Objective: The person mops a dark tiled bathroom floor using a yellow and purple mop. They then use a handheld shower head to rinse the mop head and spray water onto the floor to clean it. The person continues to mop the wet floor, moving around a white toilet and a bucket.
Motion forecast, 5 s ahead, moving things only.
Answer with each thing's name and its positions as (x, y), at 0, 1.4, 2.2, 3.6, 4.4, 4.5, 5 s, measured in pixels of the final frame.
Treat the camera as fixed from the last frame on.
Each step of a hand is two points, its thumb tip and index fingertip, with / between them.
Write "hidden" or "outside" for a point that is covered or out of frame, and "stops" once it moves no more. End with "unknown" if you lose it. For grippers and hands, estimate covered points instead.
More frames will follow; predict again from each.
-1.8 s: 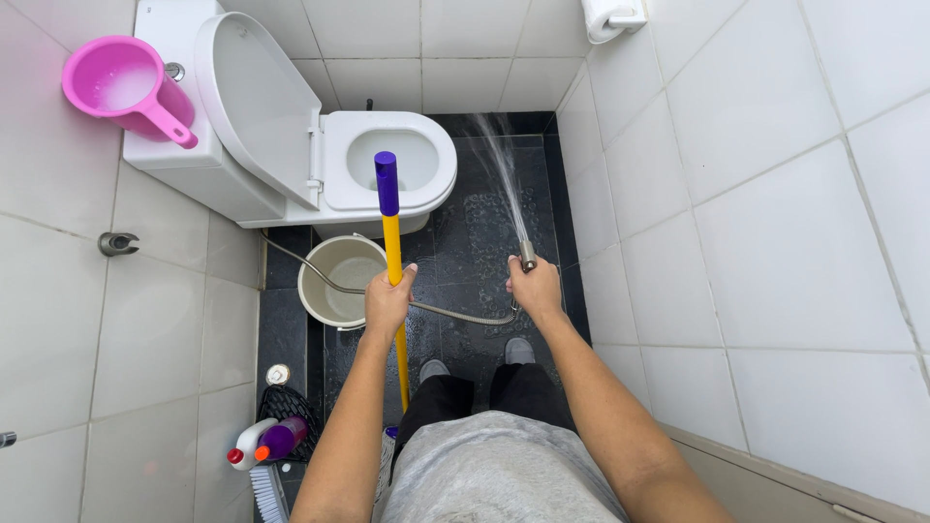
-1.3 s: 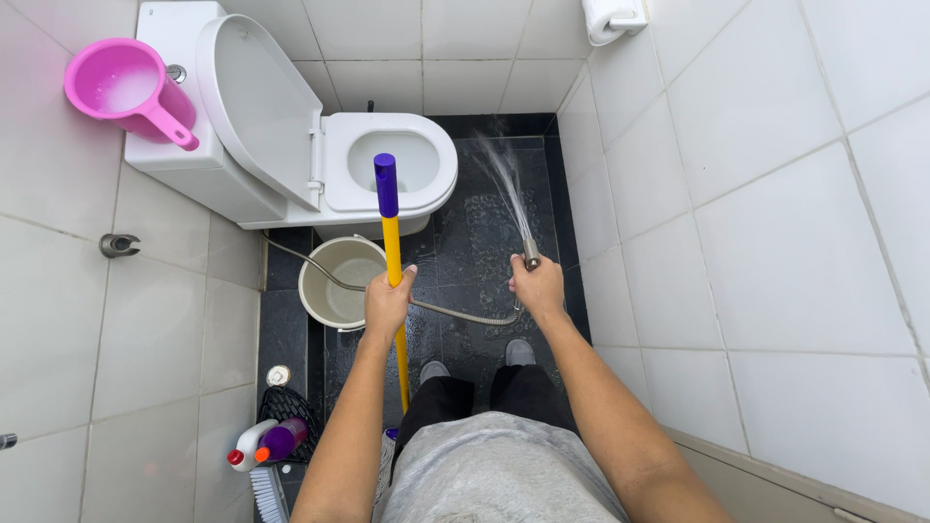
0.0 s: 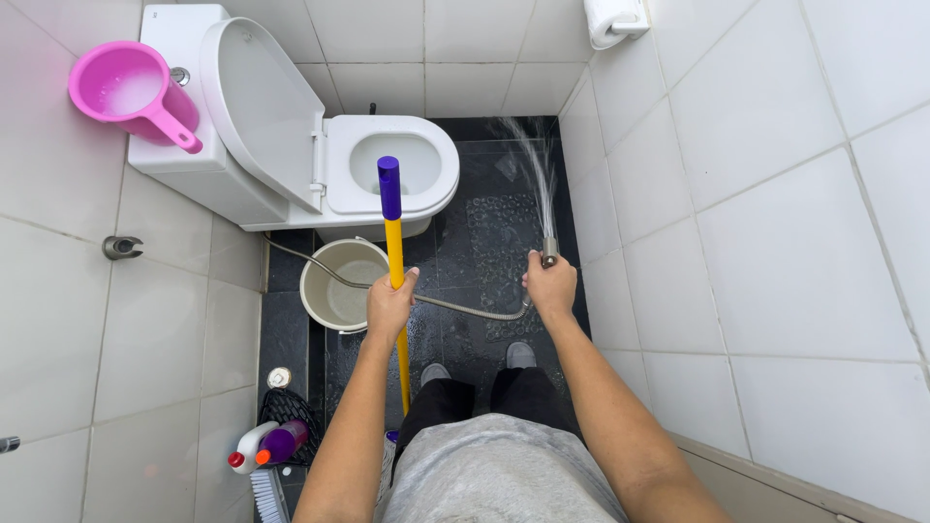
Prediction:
yellow and purple mop: (397, 267) (395, 267) (399, 299) (433, 376) (429, 381) (430, 381) (437, 371)
chrome handheld sprayer with hose: (549, 256) (535, 266) (566, 298) (572, 318) stops
left hand: (415, 269)/(411, 297) (414, 270)/(410, 298) (421, 298)/(417, 325) (453, 365)/(452, 390) (449, 370)/(449, 396) (449, 370)/(448, 396) (455, 362)/(453, 389)
right hand: (532, 250)/(530, 262) (521, 270)/(517, 282) (541, 286)/(542, 301) (550, 313)/(550, 324) stops

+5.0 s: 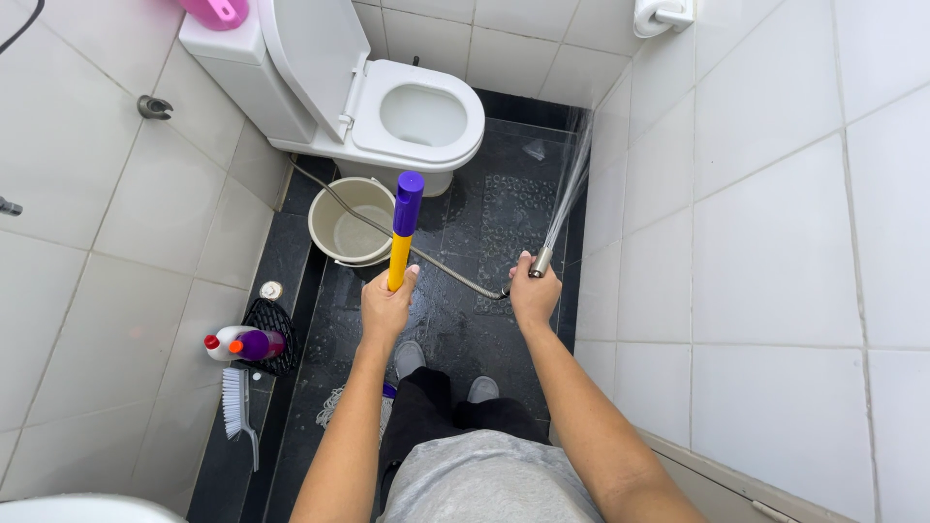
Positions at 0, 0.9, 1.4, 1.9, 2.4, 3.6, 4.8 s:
chrome handheld sprayer with hose: (541, 264) (543, 259) (543, 258) (542, 259) (541, 259) (535, 255) (521, 257)
right hand: (523, 253)/(520, 264) (527, 248)/(521, 260) (527, 247)/(520, 260) (527, 249)/(520, 262) (526, 249)/(518, 264) (519, 245)/(514, 258) (502, 250)/(501, 263)

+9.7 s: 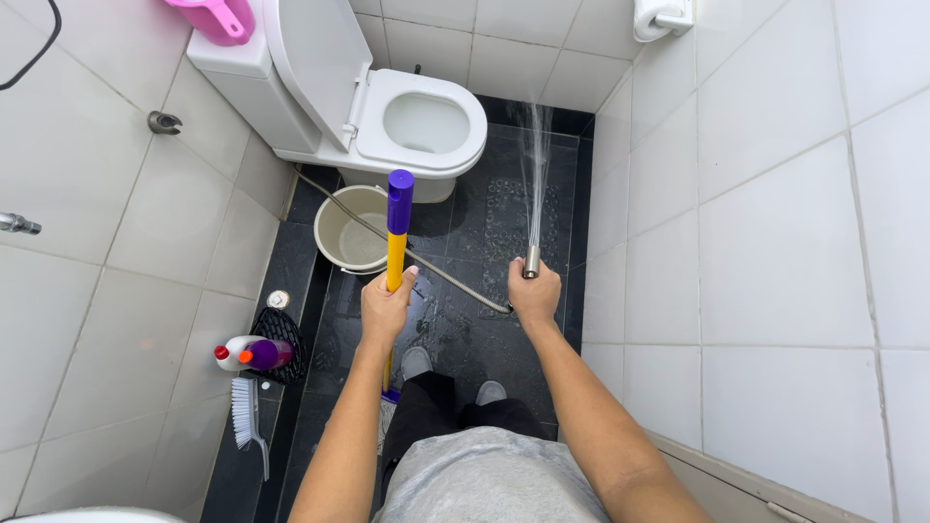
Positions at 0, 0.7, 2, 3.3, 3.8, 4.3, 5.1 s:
chrome handheld sprayer with hose: (532, 263) (540, 265) (531, 284) (539, 270) stops
right hand: (518, 259)/(517, 274) (526, 260)/(523, 276) (511, 287)/(510, 293) (521, 258)/(519, 271) stops

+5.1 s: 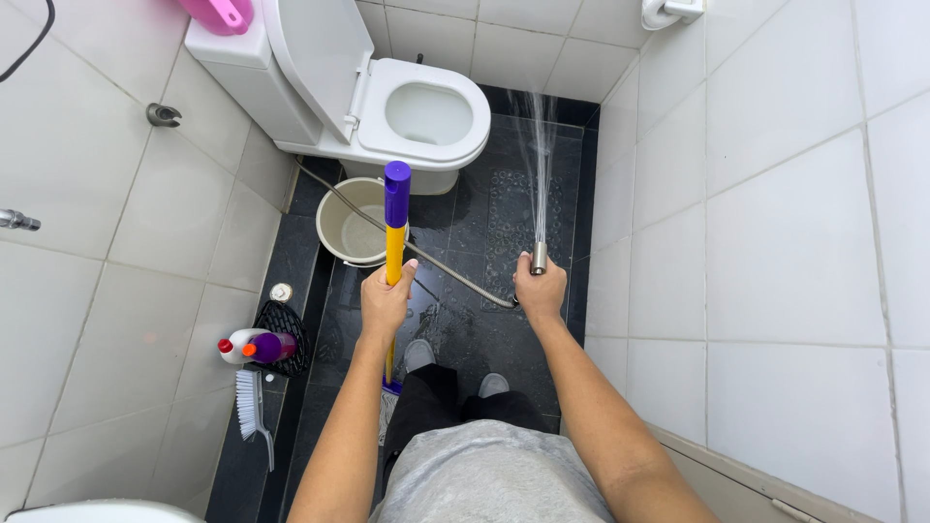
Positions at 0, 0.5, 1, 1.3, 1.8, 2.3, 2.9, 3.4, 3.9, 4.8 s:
chrome handheld sprayer with hose: (539, 260) (539, 261) (539, 262) (541, 262) (545, 263) (544, 263) (557, 265) (545, 267) (532, 273) (530, 276)
right hand: (523, 252)/(520, 265) (524, 254)/(520, 266) (524, 256)/(521, 269) (526, 255)/(522, 267) (531, 255)/(526, 267) (530, 256)/(525, 268) (545, 255)/(536, 272) (530, 256)/(528, 268) (505, 268)/(515, 280) (508, 275)/(515, 285)

